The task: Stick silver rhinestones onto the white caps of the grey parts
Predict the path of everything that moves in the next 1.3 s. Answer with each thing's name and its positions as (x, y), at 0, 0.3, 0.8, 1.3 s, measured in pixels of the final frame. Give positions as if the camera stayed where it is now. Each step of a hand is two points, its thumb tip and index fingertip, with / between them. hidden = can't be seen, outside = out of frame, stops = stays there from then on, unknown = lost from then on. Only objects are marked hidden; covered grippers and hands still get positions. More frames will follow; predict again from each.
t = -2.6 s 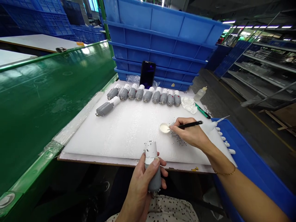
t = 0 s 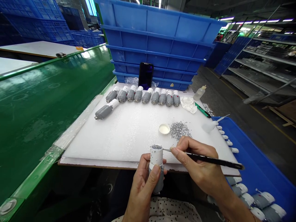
grey part with white cap: (156, 169) (157, 170) (157, 171) (157, 181)
long metal tweezers: (203, 158) (200, 155) (200, 155) (207, 173)
left hand: (159, 162)/(162, 160) (159, 162)/(163, 160) (157, 159)/(164, 159) (154, 159)/(176, 176)
right hand: (173, 149)/(182, 162) (173, 148)/(181, 160) (174, 148)/(180, 157) (176, 160)/(180, 162)

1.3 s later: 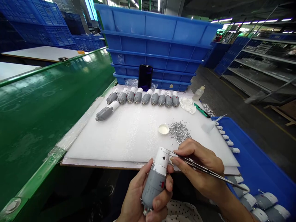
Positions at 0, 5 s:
grey part with white cap: (107, 111) (155, 164)
long metal tweezers: (203, 170) (249, 151)
white glue bottle with long nozzle: (209, 126) (230, 133)
left hand: (153, 158)/(174, 174) (170, 163)/(168, 152)
right hand: (174, 159)/(177, 160) (218, 133)/(218, 138)

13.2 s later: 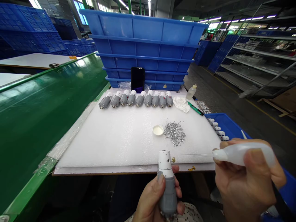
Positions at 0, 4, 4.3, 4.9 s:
grey part with white cap: (167, 183) hidden (149, 165) (154, 158)
long metal tweezers: (279, 201) (201, 154) (198, 153) (205, 163)
white glue bottle with long nozzle: (243, 154) (200, 118) stops
right hand: (243, 147)/(232, 147) (181, 146)/(183, 150) (179, 146)/(182, 150) (180, 156)/(181, 157)

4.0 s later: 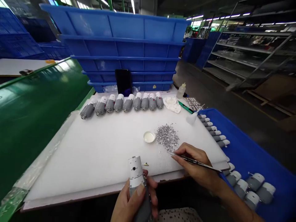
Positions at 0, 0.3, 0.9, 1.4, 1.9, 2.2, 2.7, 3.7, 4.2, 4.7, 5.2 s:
grey part with white cap: hidden (138, 186) (144, 176) (144, 178) (139, 182) (138, 184) (137, 184) (134, 192) (135, 192) (143, 191) (145, 195)
long metal tweezers: (196, 162) (193, 161) (201, 176) (187, 198) (189, 192) (192, 189) (186, 172) (165, 138) (166, 138) (185, 169) (181, 182)
right hand: (175, 156)/(177, 159) (172, 154)/(176, 158) (174, 168)/(175, 170) (168, 184)/(164, 181) (162, 188)/(158, 188) (162, 187)/(162, 193) (161, 173)/(169, 182) (150, 138)/(157, 145) (149, 138)/(157, 145) (156, 159)/(162, 169) (153, 169)/(158, 182)

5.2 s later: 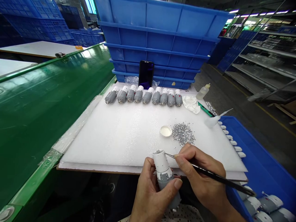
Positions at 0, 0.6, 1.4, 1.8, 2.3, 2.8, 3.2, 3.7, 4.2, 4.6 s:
grey part with white cap: (166, 179) (166, 179) (159, 171) (158, 171) (161, 181) (165, 192) (168, 192) (169, 190) (166, 188) (167, 187)
long metal tweezers: (210, 175) (208, 175) (207, 172) (208, 168) (217, 175) (225, 193) (229, 191) (223, 193) (210, 199) (206, 199)
left hand: (182, 177)/(169, 162) (182, 176)/(168, 162) (173, 173)/(159, 172) (171, 173)/(157, 172) (169, 170)/(171, 171) (162, 165)/(185, 196) (168, 167)/(182, 189) (171, 165)/(178, 188) (170, 163)/(173, 182) (172, 162)/(173, 180)
right hand: (178, 158)/(182, 169) (177, 159)/(182, 170) (177, 159)/(183, 172) (178, 158)/(184, 171) (181, 160)/(185, 168) (184, 173)/(187, 174) (186, 178)/(186, 178) (183, 176)/(184, 180) (180, 174)/(178, 179) (182, 174)/(178, 179)

